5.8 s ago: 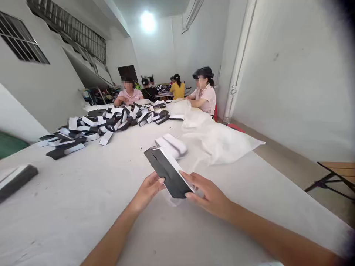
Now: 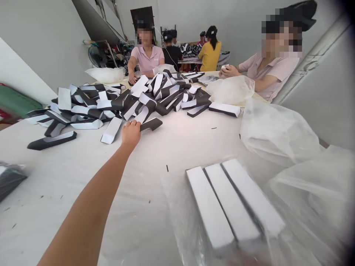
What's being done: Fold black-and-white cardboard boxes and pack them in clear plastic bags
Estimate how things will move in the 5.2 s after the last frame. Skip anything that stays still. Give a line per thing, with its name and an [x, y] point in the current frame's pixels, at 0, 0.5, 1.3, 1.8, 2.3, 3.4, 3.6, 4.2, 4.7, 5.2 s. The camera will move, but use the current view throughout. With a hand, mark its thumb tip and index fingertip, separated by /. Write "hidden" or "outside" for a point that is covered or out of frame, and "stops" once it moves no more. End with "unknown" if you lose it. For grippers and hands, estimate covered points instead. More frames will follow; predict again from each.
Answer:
black-and-white cardboard box half: [150, 125] [150, 137] outside hidden outside hidden hidden hidden hidden hidden
black-and-white cardboard box half: [144, 114] [145, 128] [172, 224] outside hidden hidden hidden hidden hidden hidden
clear plastic bag with boxes: [236, 216] [236, 216] [236, 216] [236, 216] [236, 216] [236, 216] [236, 216] [236, 216] [236, 216] [230, 223]
left hand: [138, 130]/[140, 125] [139, 147]/[140, 140] outside unknown

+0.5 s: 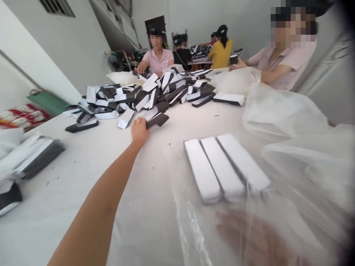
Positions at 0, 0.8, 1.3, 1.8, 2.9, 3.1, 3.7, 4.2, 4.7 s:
black-and-white cardboard box half: [156, 121] [152, 187] [185, 264] outside outside outside outside outside hidden
black-and-white cardboard box half: [152, 113] [163, 154] outside outside hidden hidden hidden hidden hidden
clear plastic bag with boxes: [230, 198] [230, 198] [230, 198] [230, 198] [230, 198] [230, 198] [230, 198] [230, 198] [225, 193]
left hand: [147, 129]/[148, 124] [160, 203]/[155, 195] outside/[203, 255] outside/[217, 252] outside/[252, 265] outside unknown

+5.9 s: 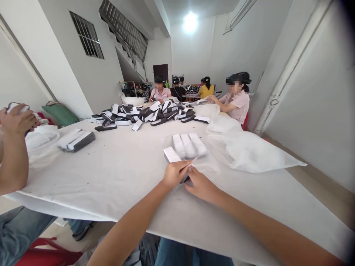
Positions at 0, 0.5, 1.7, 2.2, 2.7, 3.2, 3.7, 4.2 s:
clear plastic bag with boxes: [187, 154] [188, 151] [196, 159] [194, 161] [194, 162] [195, 158] [189, 148] [191, 150]
left hand: [189, 165]/[194, 162] [186, 163]/[191, 166] [158, 186]/[169, 177] [186, 179]/[187, 167] [167, 189]/[165, 171] [188, 181]/[189, 166] [186, 181]/[187, 168] [179, 182]/[174, 167]

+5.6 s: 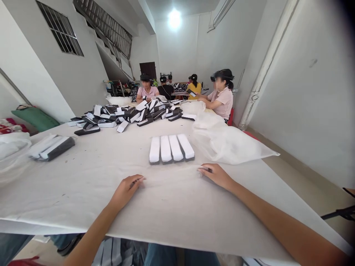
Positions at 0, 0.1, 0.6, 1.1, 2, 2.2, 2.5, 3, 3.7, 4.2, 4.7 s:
black-and-white cardboard box: [165, 149] [165, 149] [165, 149] [165, 149] [165, 149] [165, 149] [165, 149] [165, 149] [154, 161] hidden hidden
black-and-white cardboard box half: [155, 150] [155, 150] [155, 150] [155, 150] [155, 150] [155, 150] [155, 150] [155, 150] [142, 162] hidden hidden
clear plastic bag with boxes: [171, 160] [172, 160] [172, 157] [173, 156] [173, 160] [173, 160] [172, 159] [172, 159] [162, 163] hidden hidden
left hand: [143, 178]/[145, 182] [143, 178]/[145, 181] [144, 184]/[147, 173] [147, 184]/[152, 180] [144, 181]/[147, 175] [161, 197]/[167, 181] [159, 197]/[161, 181] [149, 194]/[149, 181] [126, 182]/[131, 174] unknown
right hand: [199, 169]/[202, 175] [200, 169]/[199, 170] [205, 171]/[194, 165] [201, 173]/[194, 170] [200, 170]/[194, 166] [186, 193]/[177, 178] [190, 188]/[183, 176] [204, 177]/[197, 169] [211, 165]/[205, 167] [208, 167]/[202, 168] [219, 158]/[214, 152]

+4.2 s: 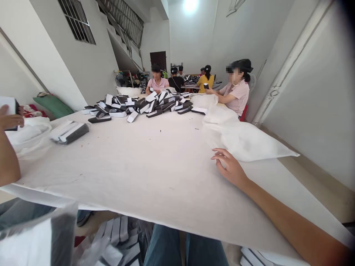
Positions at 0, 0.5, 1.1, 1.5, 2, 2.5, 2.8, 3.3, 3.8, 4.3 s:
empty clear plastic bag: hidden hidden [206, 146] [170, 143] [166, 167] [169, 167] [173, 159] [190, 174] [168, 165] [192, 194]
large translucent white sack of bags: [250, 141] [249, 140] [247, 147] [242, 146] [246, 148] stops
right hand: [218, 161]/[211, 162] [229, 153]/[224, 147] [217, 158]/[216, 147] [228, 156]/[221, 153] [227, 152]/[219, 142] [211, 166]/[210, 166] [216, 154]/[215, 159] [207, 171]/[213, 170] [220, 160]/[219, 157] [187, 167]/[182, 158]

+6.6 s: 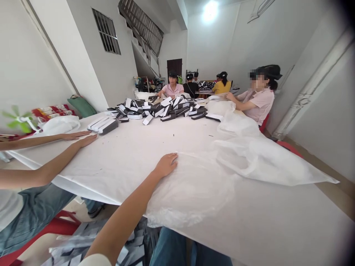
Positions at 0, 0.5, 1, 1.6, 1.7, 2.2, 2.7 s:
empty clear plastic bag: [191, 191] [188, 192] [195, 184] [180, 173] [174, 165] [176, 154] [176, 154]
left hand: [176, 162]/[177, 156] [176, 162]/[177, 156] [178, 158]/[176, 151] [166, 140]/[167, 139] [163, 136]/[164, 134] [150, 125]/[147, 120] [150, 123]/[150, 122]

